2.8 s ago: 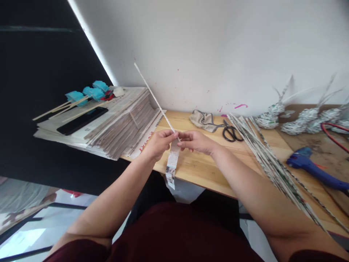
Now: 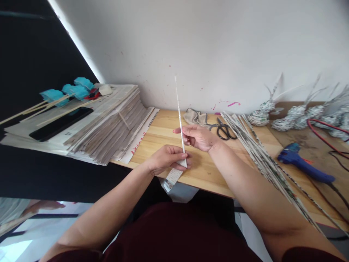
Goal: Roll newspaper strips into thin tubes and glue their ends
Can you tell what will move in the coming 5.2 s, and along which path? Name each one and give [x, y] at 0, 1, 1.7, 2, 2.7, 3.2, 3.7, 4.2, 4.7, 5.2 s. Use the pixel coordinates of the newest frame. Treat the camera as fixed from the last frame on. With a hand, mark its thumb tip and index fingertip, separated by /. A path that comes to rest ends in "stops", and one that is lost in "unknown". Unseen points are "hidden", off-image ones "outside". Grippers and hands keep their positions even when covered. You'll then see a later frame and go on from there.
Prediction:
rolled newspaper strip tube: [181, 127] [180, 127] [151, 117] [153, 119] [182, 121] [183, 121] [183, 121] [184, 119] [185, 120] [140, 111]
left hand: [190, 155]/[192, 156] [190, 156]/[191, 156] [176, 137]/[176, 137] [173, 135]/[175, 135] [193, 155]/[194, 155] [192, 157]/[193, 156] [191, 158]/[192, 156] [191, 159]/[193, 156] [191, 160]/[192, 158] [172, 134]/[172, 133]
right hand: [182, 130]/[177, 132] [184, 127]/[179, 132] [172, 143]/[177, 145] [180, 143]/[181, 145] [182, 134]/[180, 140] [184, 130]/[181, 134] [184, 128]/[181, 133] [183, 131]/[180, 135] [183, 129]/[180, 135] [172, 142]/[174, 140]

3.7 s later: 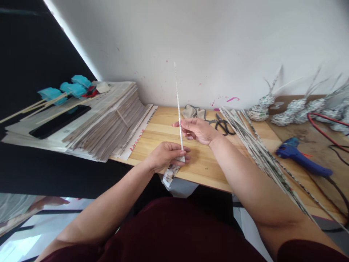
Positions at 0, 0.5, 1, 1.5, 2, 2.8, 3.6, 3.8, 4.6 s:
rolled newspaper strip tube: [179, 116] [180, 115] [181, 116] [136, 107] [127, 111] [166, 111] [178, 108] [179, 108] [182, 102]
left hand: [188, 153]/[190, 152] [188, 154]/[190, 152] [188, 155]/[189, 153] [168, 130]/[169, 129] [164, 127]/[164, 126] [187, 149]/[189, 149] [188, 154]/[189, 151] stops
right hand: [180, 123]/[178, 128] [179, 126]/[177, 131] [179, 124]/[176, 131] [169, 138]/[171, 136] [170, 135]/[173, 136] [175, 128]/[168, 134] [176, 127]/[179, 129] stops

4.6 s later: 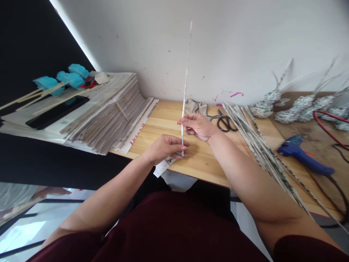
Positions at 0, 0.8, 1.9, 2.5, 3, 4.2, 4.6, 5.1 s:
rolled newspaper strip tube: [185, 95] [181, 100] [183, 96] [182, 100] [179, 104] [185, 102] [187, 95] [188, 96]
left hand: [187, 148]/[189, 145] [187, 148]/[189, 147] [188, 149]/[189, 147] [187, 148]/[189, 146] [186, 148]/[188, 147] [188, 150]/[190, 150] [190, 153]/[191, 151] [192, 158]/[194, 155]
right hand: [179, 120]/[181, 124] [181, 117]/[178, 125] [180, 118]/[181, 124] [201, 118]/[201, 118] [196, 112]/[197, 114] [184, 127]/[177, 130] [183, 126]/[182, 130] [187, 122]/[183, 127]

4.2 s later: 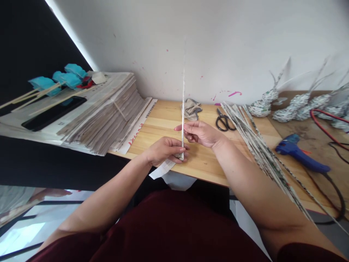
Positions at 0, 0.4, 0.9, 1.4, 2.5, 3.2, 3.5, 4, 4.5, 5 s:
rolled newspaper strip tube: [183, 102] [186, 95] [186, 96] [191, 98] [196, 104] [201, 105] [204, 105] [201, 102] [201, 98] [199, 97]
left hand: [187, 150]/[189, 150] [189, 153]/[190, 151] [191, 157]/[193, 155] [191, 159]/[194, 156] [193, 164]/[196, 161] [191, 168]/[194, 164] [191, 169]/[194, 166] [188, 165]/[192, 163] [186, 163]/[190, 160] [186, 163]/[190, 159]
right hand: [183, 127]/[176, 130] [181, 126]/[180, 130] [186, 122]/[182, 126] [186, 119]/[185, 125] [196, 110]/[192, 117] [200, 108]/[196, 114] [202, 108]/[199, 115] [198, 112]/[194, 118] [193, 117]/[191, 121] [191, 118]/[190, 122]

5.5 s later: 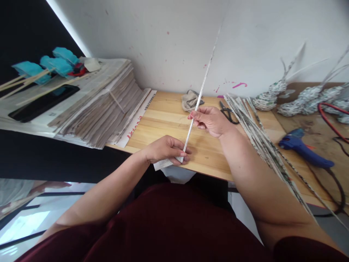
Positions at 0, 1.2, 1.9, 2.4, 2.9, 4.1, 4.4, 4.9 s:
rolled newspaper strip tube: [203, 86] [203, 84] [206, 80] [201, 84] [205, 78] [212, 58] [215, 60] [215, 63]
left hand: [188, 156]/[190, 152] [187, 154]/[190, 151] [186, 153]/[189, 150] [186, 153]/[188, 149] [184, 151]/[188, 147] [179, 152]/[184, 149] [179, 151]/[183, 148] [178, 149]/[183, 145]
right hand: [190, 113]/[191, 118] [190, 116]/[189, 120] [188, 118]/[187, 120] [187, 117]/[187, 122] [186, 118]/[184, 120] [184, 117]/[186, 120] [186, 115]/[186, 118] [184, 119]/[184, 120]

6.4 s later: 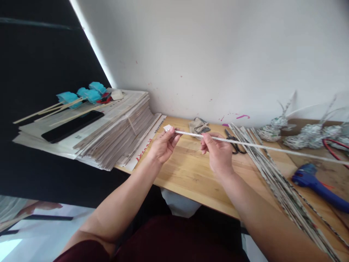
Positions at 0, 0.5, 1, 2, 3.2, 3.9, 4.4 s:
rolled newspaper strip tube: [248, 145] [260, 171] [247, 176] [235, 175] [241, 202] [220, 195] [220, 191]
left hand: [174, 128]/[174, 129] [195, 122]/[196, 124] [193, 126]/[194, 126] [190, 124]/[191, 124] [192, 125]/[191, 127] [197, 130]/[197, 132] [200, 135]/[202, 131]
right hand: [204, 135]/[203, 138] [186, 154]/[181, 145] [205, 142]/[204, 141] [201, 141]/[197, 148] [203, 147]/[203, 157] [203, 150]/[201, 156] [205, 153]/[204, 157]

